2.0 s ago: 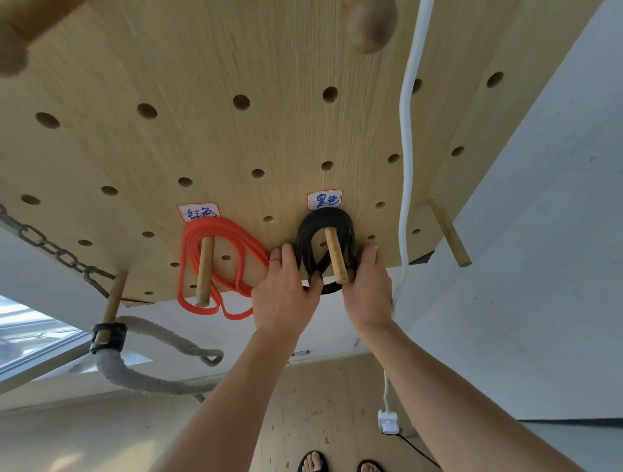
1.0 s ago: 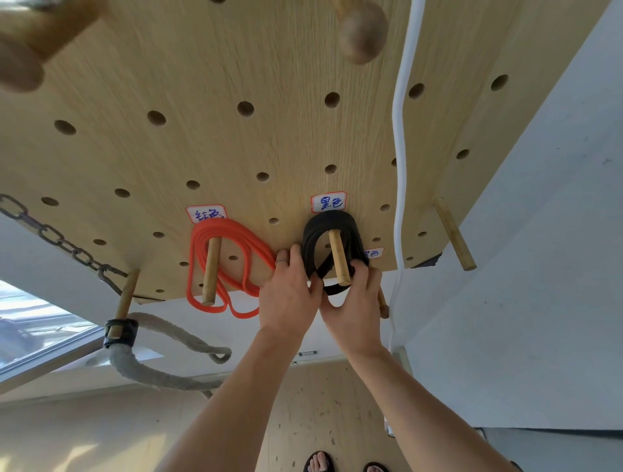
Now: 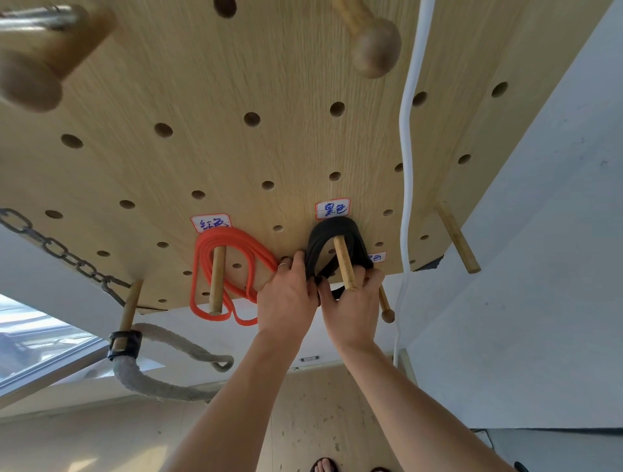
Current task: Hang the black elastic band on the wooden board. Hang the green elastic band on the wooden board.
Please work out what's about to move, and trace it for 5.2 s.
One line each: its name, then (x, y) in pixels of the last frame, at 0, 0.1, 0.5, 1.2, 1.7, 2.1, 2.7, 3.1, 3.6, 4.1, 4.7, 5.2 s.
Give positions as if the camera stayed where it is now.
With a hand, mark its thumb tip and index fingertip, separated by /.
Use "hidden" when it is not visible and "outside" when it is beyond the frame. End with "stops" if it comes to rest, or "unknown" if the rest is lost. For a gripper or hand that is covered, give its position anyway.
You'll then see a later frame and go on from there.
black elastic band: (338, 254) (338, 255) (337, 255) (332, 254) (329, 254) (328, 253) (327, 254) (326, 253) (325, 254) (330, 253) stops
left hand: (309, 272)/(300, 255) (309, 273)/(300, 255) (311, 275)/(298, 262) (332, 298)/(322, 293) (343, 288)/(337, 266) (338, 274)/(343, 288) (349, 270)/(338, 276) (346, 268)/(336, 270) (353, 274)/(338, 263) (319, 353)/(311, 339) outside outside
right hand: (320, 281)/(346, 272) (323, 281)/(347, 274) (338, 277)/(354, 271) (347, 298)/(346, 278) (354, 306)/(346, 281) (356, 308)/(348, 287) (346, 304)/(345, 292) (375, 288)/(377, 262) (375, 288)/(368, 261) (329, 368)/(328, 358) outside outside

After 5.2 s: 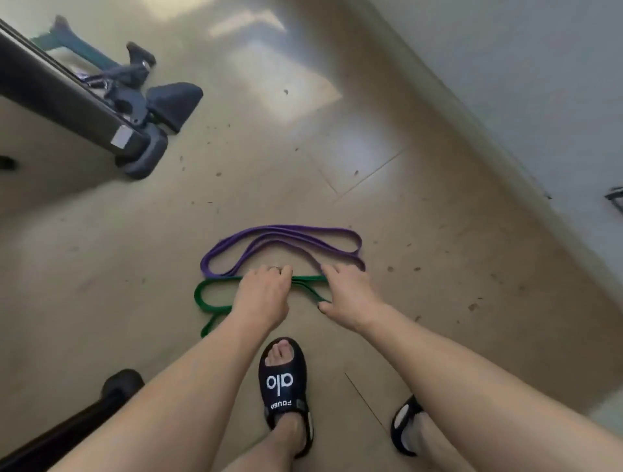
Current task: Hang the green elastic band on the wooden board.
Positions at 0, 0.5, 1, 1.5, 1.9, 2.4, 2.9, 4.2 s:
green elastic band: (273, 292) (281, 297) (342, 304) hidden hidden hidden hidden hidden
left hand: (280, 294)/(287, 269) (277, 291)/(283, 283) (336, 302)/(336, 267) unknown
right hand: (317, 300)/(323, 269) (309, 292)/(301, 282) (373, 309)/(381, 291) unknown

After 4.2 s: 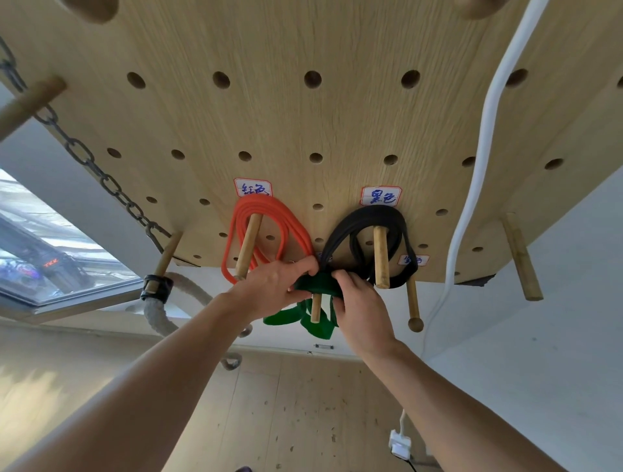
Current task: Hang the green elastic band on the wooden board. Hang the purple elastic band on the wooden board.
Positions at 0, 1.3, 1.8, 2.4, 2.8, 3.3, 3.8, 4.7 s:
purple elastic band: outside outside outside outside outside (233, 428) (308, 373) (365, 329)
left hand: (309, 292)/(313, 273) (219, 430)/(223, 405) outside outside outside outside/(178, 454) (312, 430)/(303, 402) (402, 343)/(401, 326)
right hand: (333, 294)/(329, 274) (262, 419)/(254, 398) outside outside outside (223, 461)/(217, 463) (320, 418)/(312, 398) (432, 344)/(457, 275)

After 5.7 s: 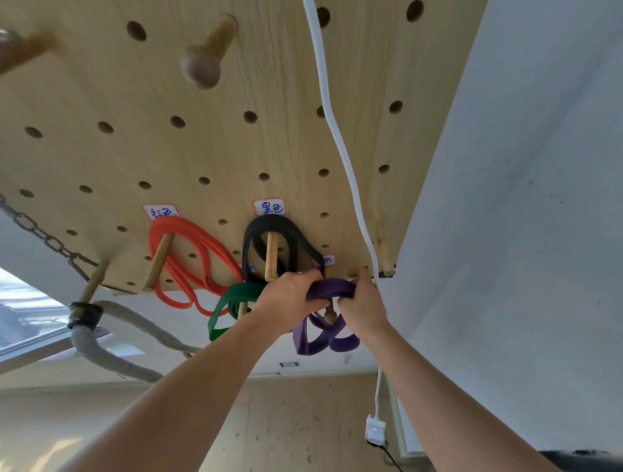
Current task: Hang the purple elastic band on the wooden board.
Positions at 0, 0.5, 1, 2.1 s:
left hand: (325, 297)/(323, 282) (321, 292)/(320, 276) (319, 296)/(321, 279) (325, 285)/(331, 269)
right hand: (345, 299)/(348, 275) (335, 297)/(333, 291) stops

